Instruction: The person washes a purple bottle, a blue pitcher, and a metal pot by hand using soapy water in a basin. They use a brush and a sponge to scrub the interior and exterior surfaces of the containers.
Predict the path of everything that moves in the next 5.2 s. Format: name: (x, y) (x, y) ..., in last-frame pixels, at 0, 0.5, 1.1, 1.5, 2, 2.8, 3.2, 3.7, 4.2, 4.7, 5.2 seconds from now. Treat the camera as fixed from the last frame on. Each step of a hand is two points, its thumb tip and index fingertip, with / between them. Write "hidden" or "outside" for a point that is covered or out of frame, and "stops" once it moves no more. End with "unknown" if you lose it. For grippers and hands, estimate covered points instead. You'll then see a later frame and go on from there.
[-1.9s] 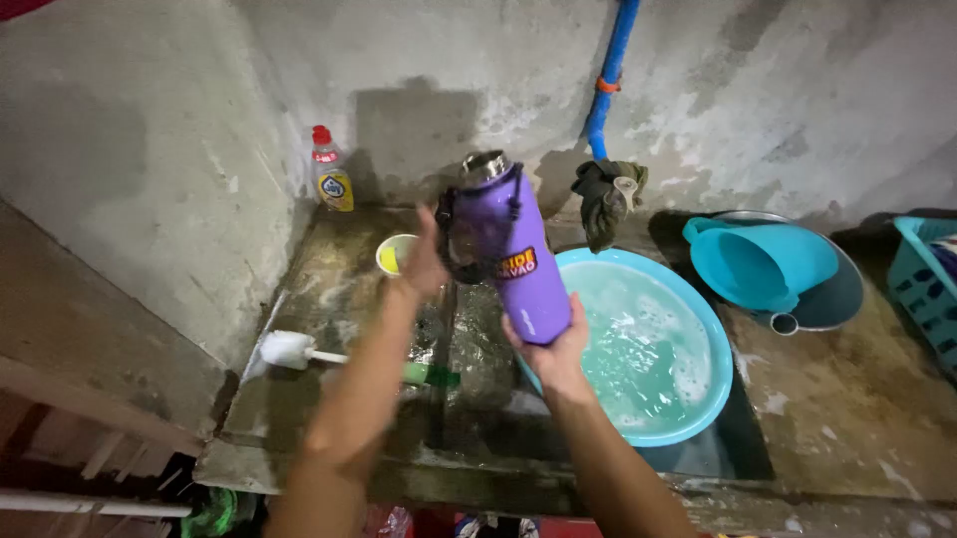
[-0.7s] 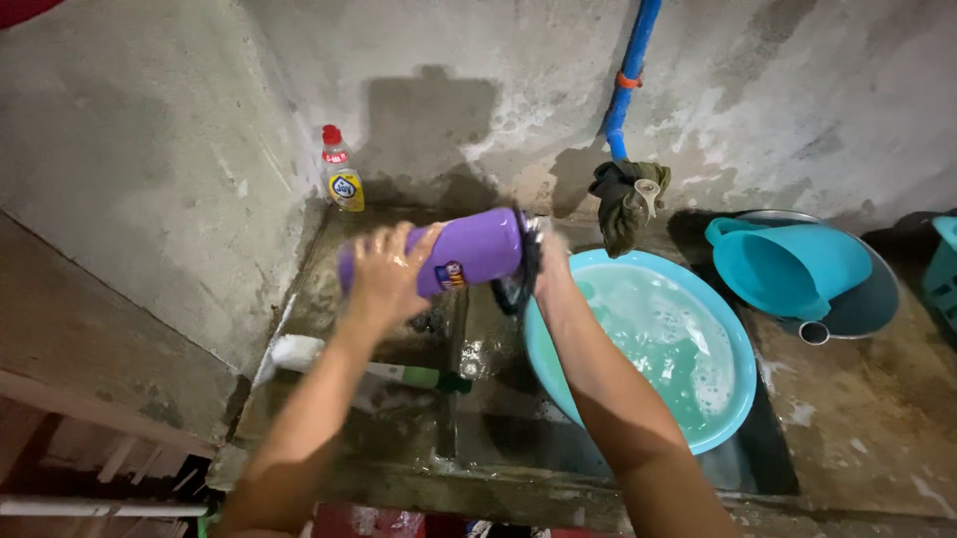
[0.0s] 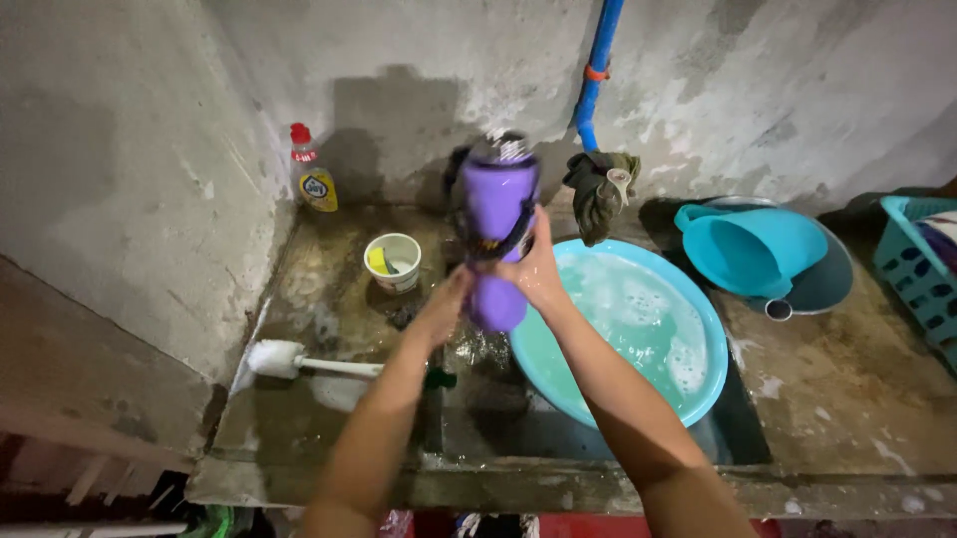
purple water bottle: (499, 232) (518, 255) (559, 292) (521, 250) (514, 257) (742, 288) (806, 338) (907, 361) (895, 315) outside outside
left hand: (466, 271)/(487, 262) (433, 281)/(444, 290) (462, 260)/(475, 267) (434, 280)/(466, 270) (439, 280)/(459, 269) (569, 305)/(575, 296) (690, 342)/(688, 338) (796, 370)/(791, 365) (756, 402)/(743, 385) (871, 380)/(834, 322) outside
right hand: (485, 265)/(519, 205) (494, 285)/(537, 214) (552, 339)/(518, 265) (497, 358)/(484, 338) (521, 313)/(527, 280) (742, 313)/(723, 277) (888, 352)/(794, 313) outside/(878, 341) (890, 339)/(880, 313) outside outside

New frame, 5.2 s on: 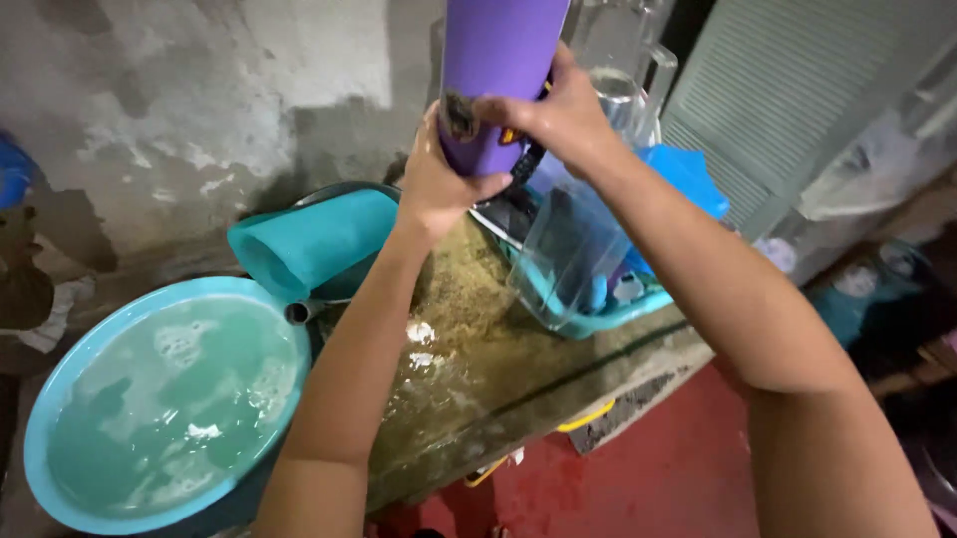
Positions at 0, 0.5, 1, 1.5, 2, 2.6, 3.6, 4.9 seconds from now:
purple water bottle: (498, 75) (514, 32) (509, 67) (521, 76) (529, 72) (525, 105) stops
teal plastic pitcher: (317, 239) (317, 239) (317, 239) (317, 239) (317, 239) (317, 239) (354, 247) outside
left hand: (509, 179)/(455, 91) (516, 127)/(474, 68) (506, 135)/(485, 88) (508, 147)/(470, 91) (502, 135)/(456, 100) (473, 151)/(446, 123) (261, 379)/(265, 358) outside
right hand: (487, 111)/(514, 52) (507, 55)/(522, 22) (502, 67)/(510, 68) (507, 82)/(526, 72) (509, 81)/(512, 81) (505, 172)/(494, 143) (327, 256)/(318, 243) outside

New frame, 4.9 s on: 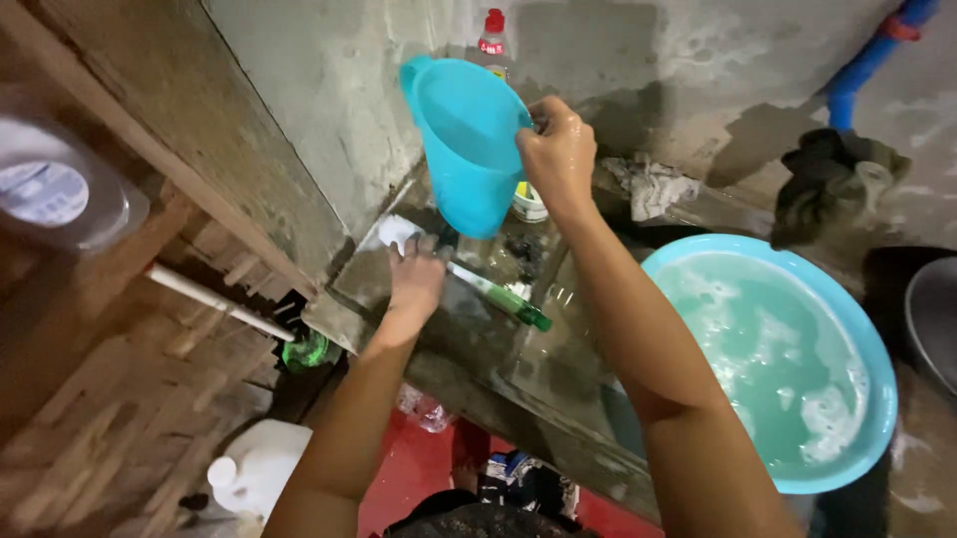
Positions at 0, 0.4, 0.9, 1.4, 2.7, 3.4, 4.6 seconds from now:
teal plastic pitcher: (471, 146) (451, 132) stops
white and green bottle brush: (464, 275) (466, 268) (781, 347) hidden (802, 400) (749, 352) (790, 355)
faucet lever handle: (876, 179) (876, 179) (876, 179) (876, 179) (876, 179) (854, 174) (829, 175)
left hand: (437, 266)/(447, 247) (425, 274)/(440, 259) (692, 304)/(707, 288) (683, 319)/(677, 315) (703, 314)/(689, 316) (682, 238)/(703, 256) (751, 268)/(749, 279)
right hand: (530, 131)/(531, 112) (522, 144)/(530, 130) (765, 361)/(763, 347) (703, 334)/(715, 320) (730, 330)/(726, 321) (838, 195)/(890, 174) (757, 365)/(758, 356)

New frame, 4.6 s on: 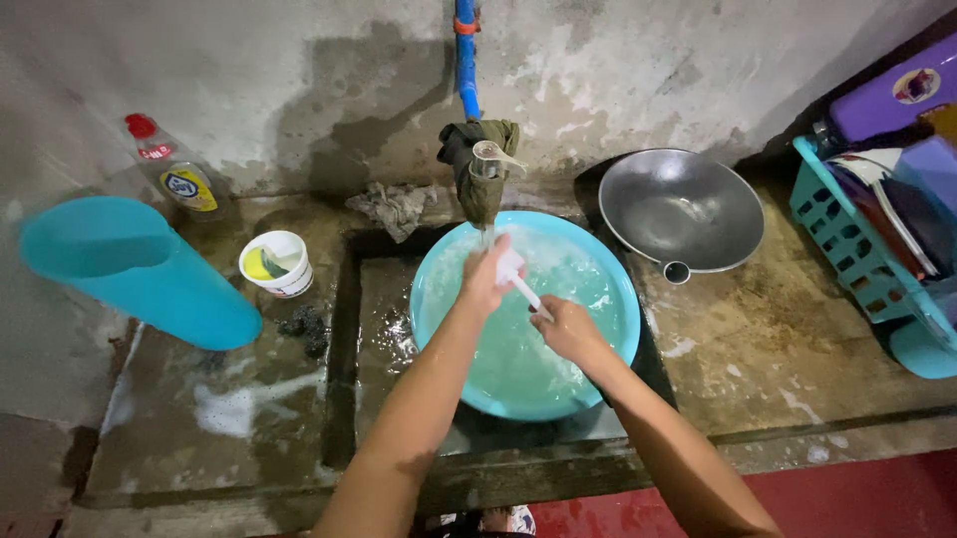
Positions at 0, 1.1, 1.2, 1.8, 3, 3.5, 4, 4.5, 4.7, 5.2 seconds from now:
white and green bottle brush: (535, 303) (554, 305) (558, 302) (533, 277) (534, 278) (547, 285) (550, 285) (513, 273) (473, 251) (417, 222)
left hand: (497, 238)/(503, 246) (491, 236)/(491, 243) (484, 229)/(488, 238) (479, 245)/(491, 245) (488, 260)/(482, 243) (490, 266)/(504, 247) (485, 255)/(480, 254) (473, 248)/(482, 254) (431, 216)/(444, 218) (369, 194)/(376, 195)
right hand: (532, 318)/(531, 309) (551, 311)/(546, 292) (551, 311)/(546, 291) (522, 275)/(521, 262) (514, 276)/(531, 291) (522, 282)/(541, 293) (523, 283)/(540, 283) (499, 272)/(509, 272) (449, 234)/(454, 241) (457, 253)/(482, 243)

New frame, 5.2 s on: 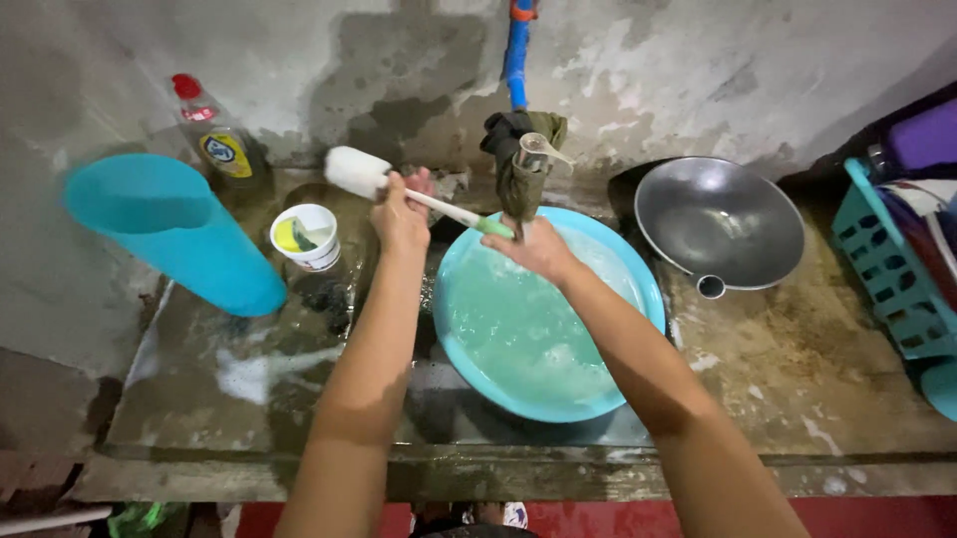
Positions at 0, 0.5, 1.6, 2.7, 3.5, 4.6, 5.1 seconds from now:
white and green bottle brush: (446, 208) (582, 281) (550, 265) (654, 289) (721, 271) outside outside
faucet lever handle: (537, 146) (537, 146) (531, 148) (504, 137) stops
left hand: (399, 175)/(406, 177) (503, 226)/(505, 228) (580, 168)/(532, 143) (603, 241)/(642, 277) (705, 242)/(718, 255) outside outside
right hand: (484, 243)/(509, 235) (603, 305)/(618, 323) (538, 255)/(534, 249) (664, 309)/(660, 277) (739, 304)/(730, 276) outside outside

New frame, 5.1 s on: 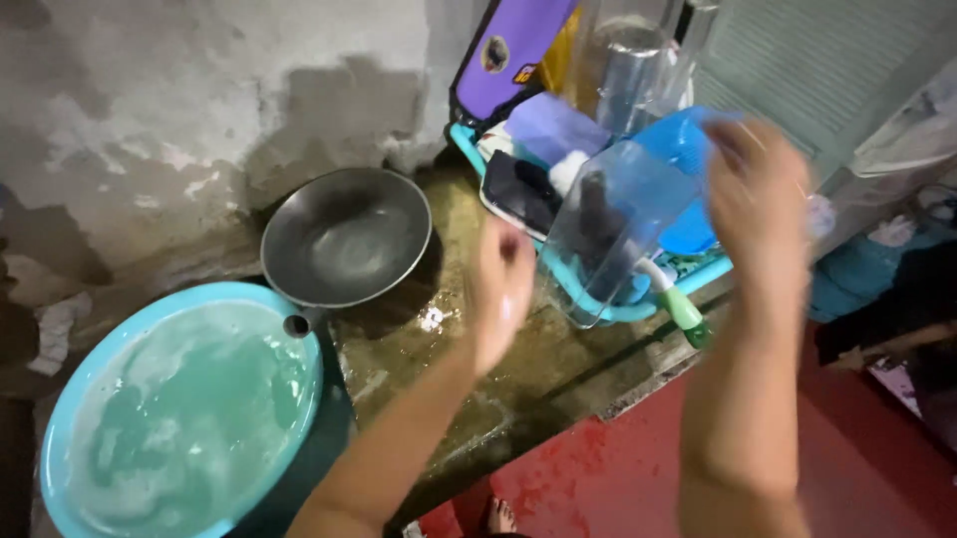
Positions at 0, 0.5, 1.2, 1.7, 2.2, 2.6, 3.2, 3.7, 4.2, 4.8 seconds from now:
white and green bottle brush: (636, 254) (641, 254) (599, 180) (574, 211) (554, 236) (554, 236) hidden hidden hidden hidden
left hand: (526, 243)/(520, 241) (577, 305)/(516, 257) (584, 294)/(504, 232) (556, 286)/(501, 234) (466, 309)/(427, 274) (297, 388)/(291, 369) (50, 493)/outside outside outside outside
right hand: (700, 150)/(703, 130) (644, 275)/(655, 251) (628, 227)/(623, 204) (640, 260)/(640, 243) (546, 340)/(538, 337) (306, 438)/(290, 432) (134, 454)/(125, 439) (130, 432)/(131, 421) outside outside

